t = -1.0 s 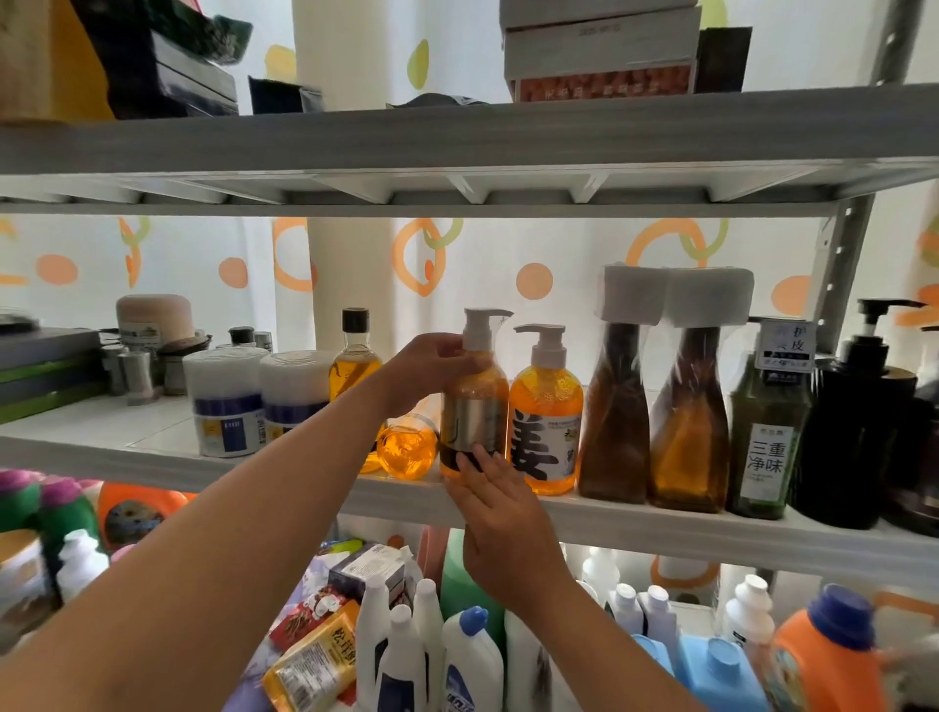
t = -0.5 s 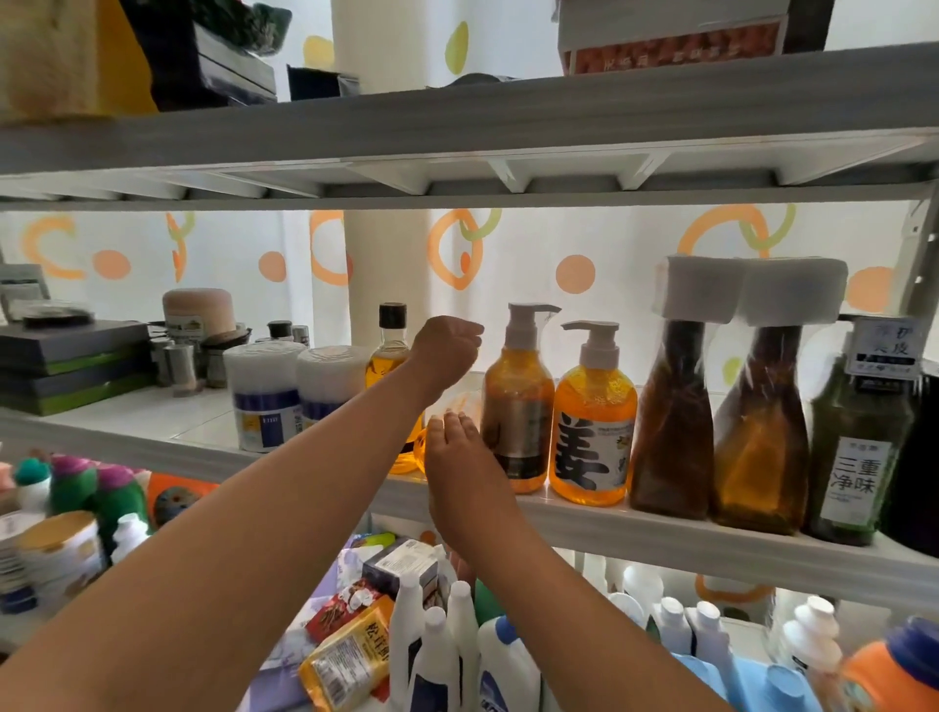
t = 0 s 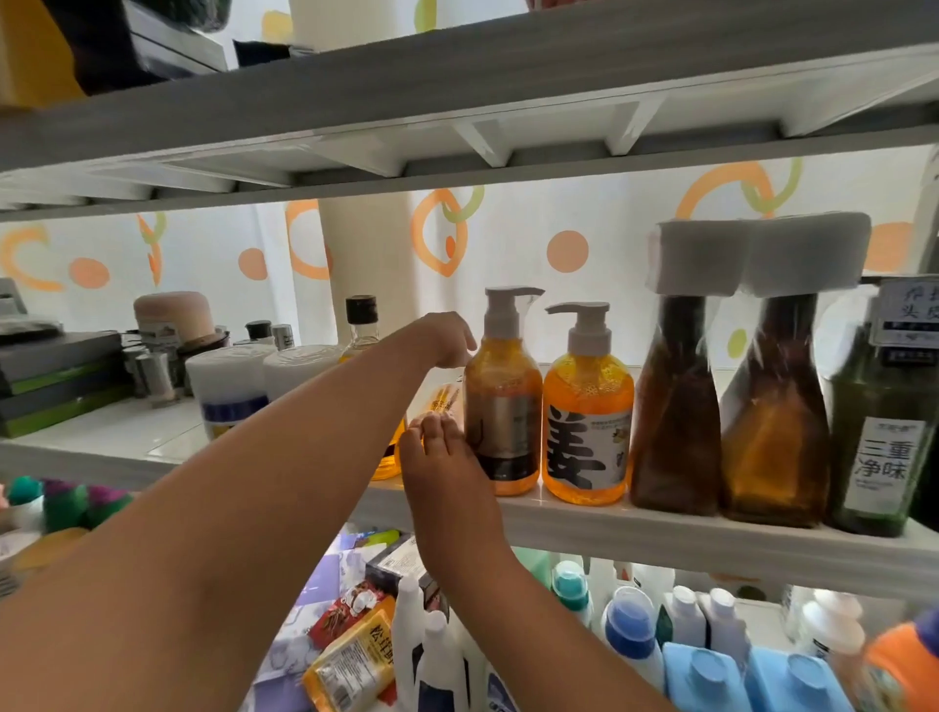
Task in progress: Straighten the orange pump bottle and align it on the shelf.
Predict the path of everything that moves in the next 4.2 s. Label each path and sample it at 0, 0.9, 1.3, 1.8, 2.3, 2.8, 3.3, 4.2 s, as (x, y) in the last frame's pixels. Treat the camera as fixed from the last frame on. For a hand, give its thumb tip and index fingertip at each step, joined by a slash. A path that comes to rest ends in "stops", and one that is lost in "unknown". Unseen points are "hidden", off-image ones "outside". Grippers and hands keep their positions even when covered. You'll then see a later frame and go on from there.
amber shampoo bottle with black cap: (376, 408) (376, 408) (376, 408) (376, 408) (347, 411) (353, 410) (361, 402) (361, 402)
left hand: (466, 355)/(469, 343) (470, 314)/(445, 308) (461, 314)/(436, 308) (476, 306)/(436, 298) (382, 336)/(371, 315) (381, 333)/(368, 338) (220, 316)/(167, 290) (268, 448)/(203, 384)
right hand: (420, 494)/(413, 416) (428, 557)/(419, 467) (411, 567)/(418, 494) (406, 528)/(408, 460) (374, 502)/(367, 475) (377, 500)/(371, 475) (316, 498)/(309, 475) (311, 501)/(305, 465)

